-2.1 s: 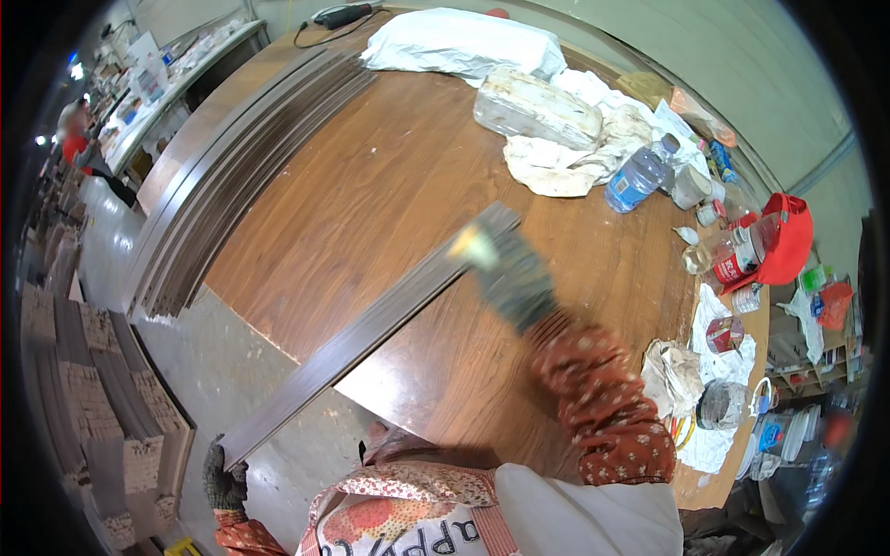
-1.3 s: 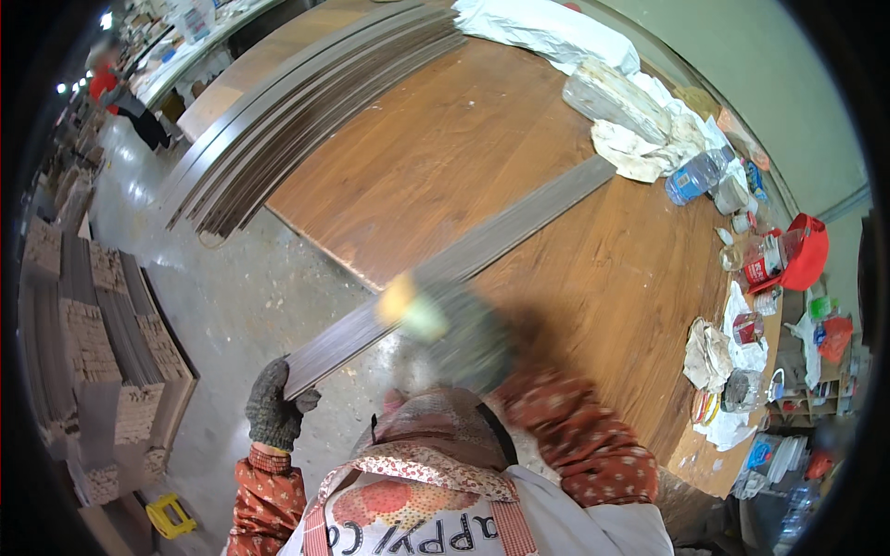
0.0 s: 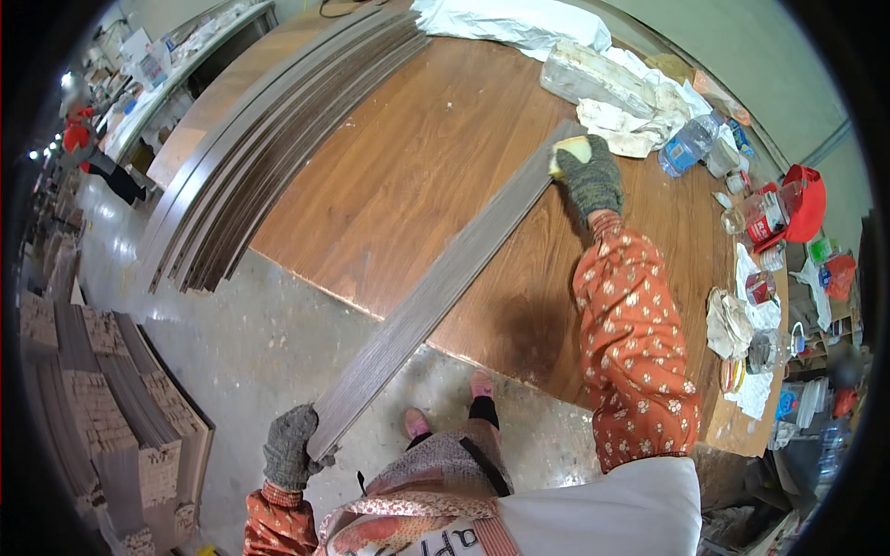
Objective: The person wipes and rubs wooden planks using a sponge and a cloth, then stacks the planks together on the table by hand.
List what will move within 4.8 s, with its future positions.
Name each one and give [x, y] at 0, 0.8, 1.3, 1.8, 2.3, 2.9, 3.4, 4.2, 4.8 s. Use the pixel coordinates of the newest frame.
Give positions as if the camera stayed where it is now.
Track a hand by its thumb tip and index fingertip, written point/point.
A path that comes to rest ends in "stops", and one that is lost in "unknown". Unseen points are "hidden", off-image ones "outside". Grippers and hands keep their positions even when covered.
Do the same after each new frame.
long gray-brown wooden plank: [448, 279] [524, 335] [608, 350] [638, 340] [510, 290] [463, 317] [477, 303] [468, 305] [469, 312]
yellow sponge: [569, 154] [513, 466] [603, 534] [757, 410] [456, 321] [520, 263] [510, 350] [621, 200] [596, 247]
left hand: [323, 432]/[316, 414] [468, 494]/[474, 477] [555, 371]/[599, 356] [538, 321]/[568, 284] [406, 375]/[404, 361] [377, 405]/[369, 383] [412, 453]/[379, 415] [391, 455]/[358, 405] [390, 444]/[365, 405]
right hand: [558, 156]/[582, 137] [528, 459]/[531, 428] [593, 530]/[609, 509] [742, 418]/[767, 378] [487, 324]/[477, 276] [540, 264]/[535, 221] [536, 344]/[528, 295] [630, 216]/[636, 176] [611, 258]/[611, 221]

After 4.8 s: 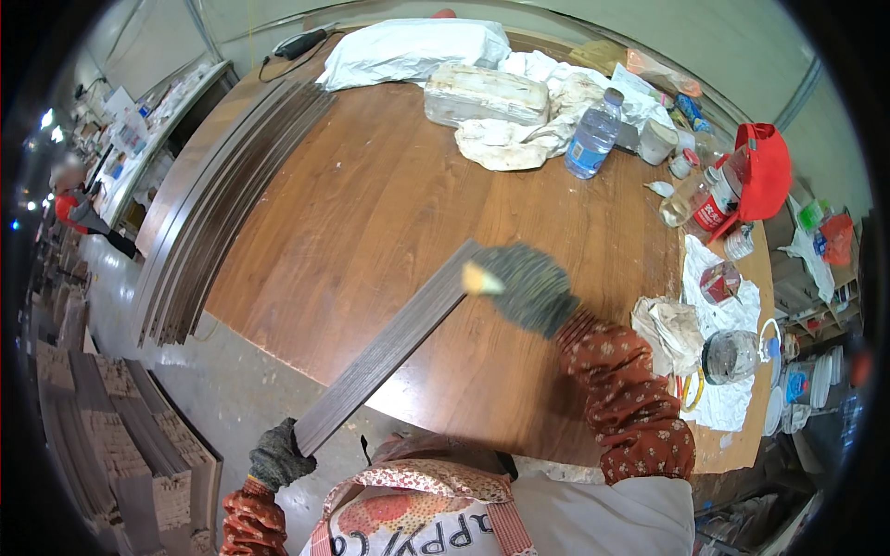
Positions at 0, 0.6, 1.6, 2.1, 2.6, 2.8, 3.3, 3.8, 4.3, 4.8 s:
long gray-brown wooden plank: [389, 347] [394, 347] [438, 338] [434, 336] [457, 334] [416, 325] [437, 334] [429, 347] stops
yellow sponge: [480, 278] [554, 266] [547, 183] stops
beige wiping cloth: [667, 332] [667, 332] [667, 332] [688, 311] [358, 299] [414, 301] [616, 366] [584, 326] [632, 329] [639, 320]
water bottle with blue label: [594, 136] [594, 136] [594, 136] [594, 136] [594, 136] [594, 136] [594, 136] [594, 136] [581, 132] [620, 242]
left hand: [315, 462]/[297, 430] [295, 438]/[285, 409] [328, 337]/[342, 289] [341, 345]/[351, 297] [332, 340]/[334, 293] [327, 338]/[324, 288] [339, 325]/[344, 274] [576, 296]/[572, 287] [594, 131]/[567, 94] [615, 250]/[645, 234]
right hand: [489, 289]/[483, 251] [548, 285]/[568, 243] [642, 277]/[683, 230] [721, 295]/[740, 285] [389, 314]/[413, 296] [420, 321]/[437, 302] [639, 371]/[661, 357] [649, 343]/[639, 319] [615, 329]/[633, 311] [630, 315]/[637, 298]

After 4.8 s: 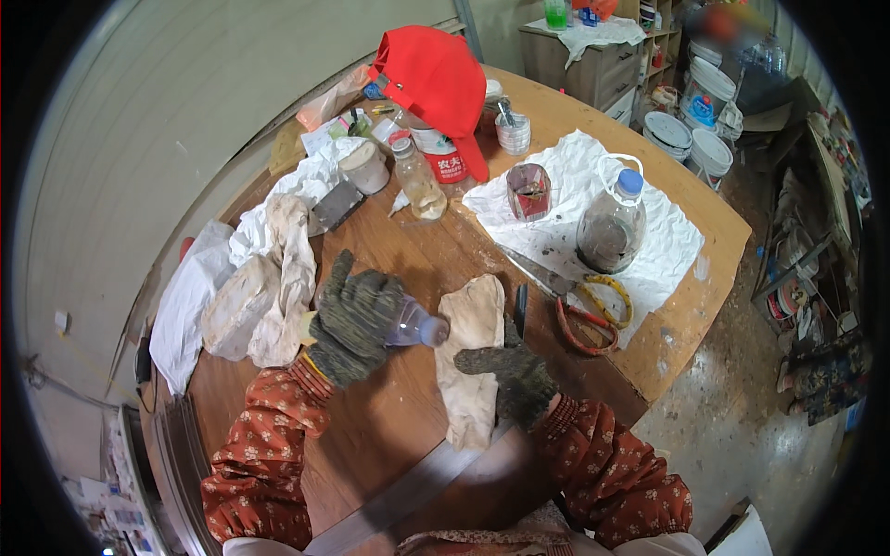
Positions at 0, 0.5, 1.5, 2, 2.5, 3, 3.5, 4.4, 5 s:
beige wiping cloth: [470, 354] [459, 394] [439, 426] [335, 521] [413, 442] [485, 410] [458, 465] [404, 456] [279, 555]
water bottle with blue label: [389, 317] [376, 296] [352, 276] stops
left hand: [399, 320]/[396, 284] [429, 329]/[445, 293] [326, 539]/[299, 512] [346, 555]/[310, 533] outside/[308, 533] [345, 555]/[311, 532] [344, 555]/[310, 533] outside/[307, 534] outside/[294, 541]
right hand: [461, 358]/[466, 317] [486, 352]/[473, 332] [468, 430]/[456, 391] [372, 511]/[349, 499] [446, 433]/[447, 408] [495, 407]/[498, 377] [466, 462]/[480, 443] [459, 443]/[446, 419] outside/[306, 541]

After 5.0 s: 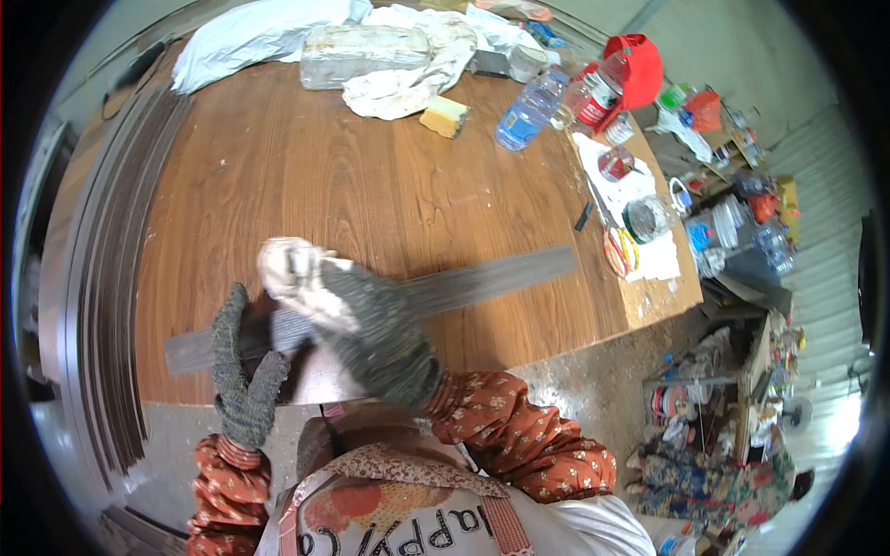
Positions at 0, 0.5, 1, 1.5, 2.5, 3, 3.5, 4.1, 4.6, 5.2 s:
long gray-brown wooden plank: [407, 299] [354, 316] [373, 316] [332, 329] [413, 221] [359, 302] [324, 321] [301, 367] [301, 380] [302, 361]
yellow sponge: [444, 117] [444, 117] [444, 117] [444, 117] [444, 117] [444, 117] [446, 118] [369, 164] [270, 354] [304, 264]
beige wiping cloth: [303, 278] [407, 340] [247, 373] [172, 412] [223, 275] stops
left hand: [297, 356]/[260, 298] [480, 280]/[467, 251] [293, 270]/[281, 293] [183, 318]/[162, 314] [313, 250]/[261, 238] [378, 275]/[369, 266] [376, 467]/[327, 464] [296, 488]/[268, 471] [287, 481]/[262, 464] [288, 485]/[261, 470]
right hand: [332, 339]/[332, 283] [481, 320]/[479, 275] [485, 327]/[487, 277] [491, 322]/[489, 280] [511, 295]/[518, 267] [496, 287]/[480, 257] [455, 128]/[458, 99] [381, 176]/[379, 115] [298, 352]/[274, 295] [317, 283]/[302, 248]

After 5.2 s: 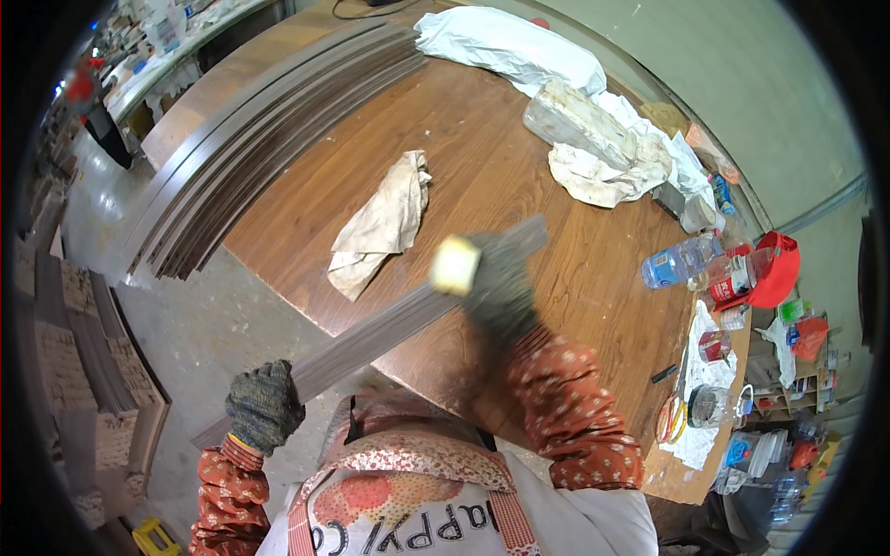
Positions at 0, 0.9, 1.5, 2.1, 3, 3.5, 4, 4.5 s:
long gray-brown wooden plank: [382, 329] [391, 318] [384, 307] [391, 302] [413, 307] [288, 263] [312, 278] [386, 317]
yellow sponge: [455, 265] [543, 220] [516, 248] [578, 255] [659, 294] [670, 339] stops
beige wiping cloth: [381, 224] [381, 224] [381, 224] [381, 224] [381, 224] [366, 221] [487, 180] [436, 277]
left hand: [291, 402]/[281, 376] [268, 396]/[263, 374] [283, 412]/[270, 373] [282, 415]/[275, 376] [292, 412]/[279, 373] [294, 433]/[263, 416] [302, 437]/[268, 411] [358, 412]/[326, 382]
right hand: [446, 285]/[453, 251] [531, 236]/[567, 195] [492, 268]/[526, 234] [556, 261]/[596, 240] [636, 296]/[672, 279] [373, 244]/[399, 181] [487, 184]/[478, 168] [445, 291]/[441, 277]

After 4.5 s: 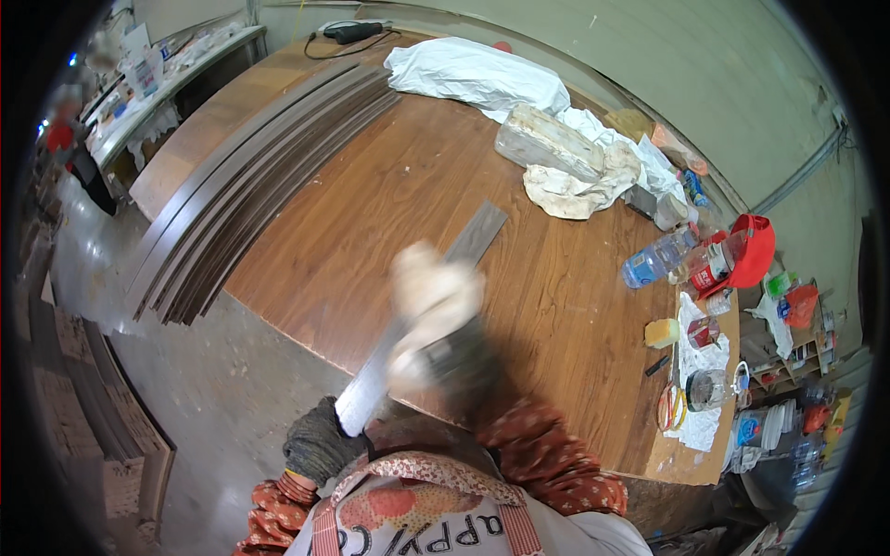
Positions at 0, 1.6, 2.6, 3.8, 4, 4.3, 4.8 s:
long gray-brown wooden plank: [389, 345] [422, 289] [427, 300] [382, 340] [381, 331] [377, 338] [376, 344]
beige wiping cloth: [432, 303] [371, 333] [375, 315] [525, 192] [453, 223] [439, 248] [267, 452]
left hand: [372, 436]/[339, 411] [357, 486]/[332, 435] [343, 439]/[326, 397] [304, 427]/[288, 388] [334, 413]/[308, 364] [285, 448]/[272, 432] [295, 448]/[276, 424]
right hand: [442, 316]/[437, 303] [390, 355]/[376, 321] [395, 348]/[375, 321] [545, 186]/[548, 175] [478, 225]/[481, 203] [458, 257]/[457, 223] [310, 452]/[271, 449]

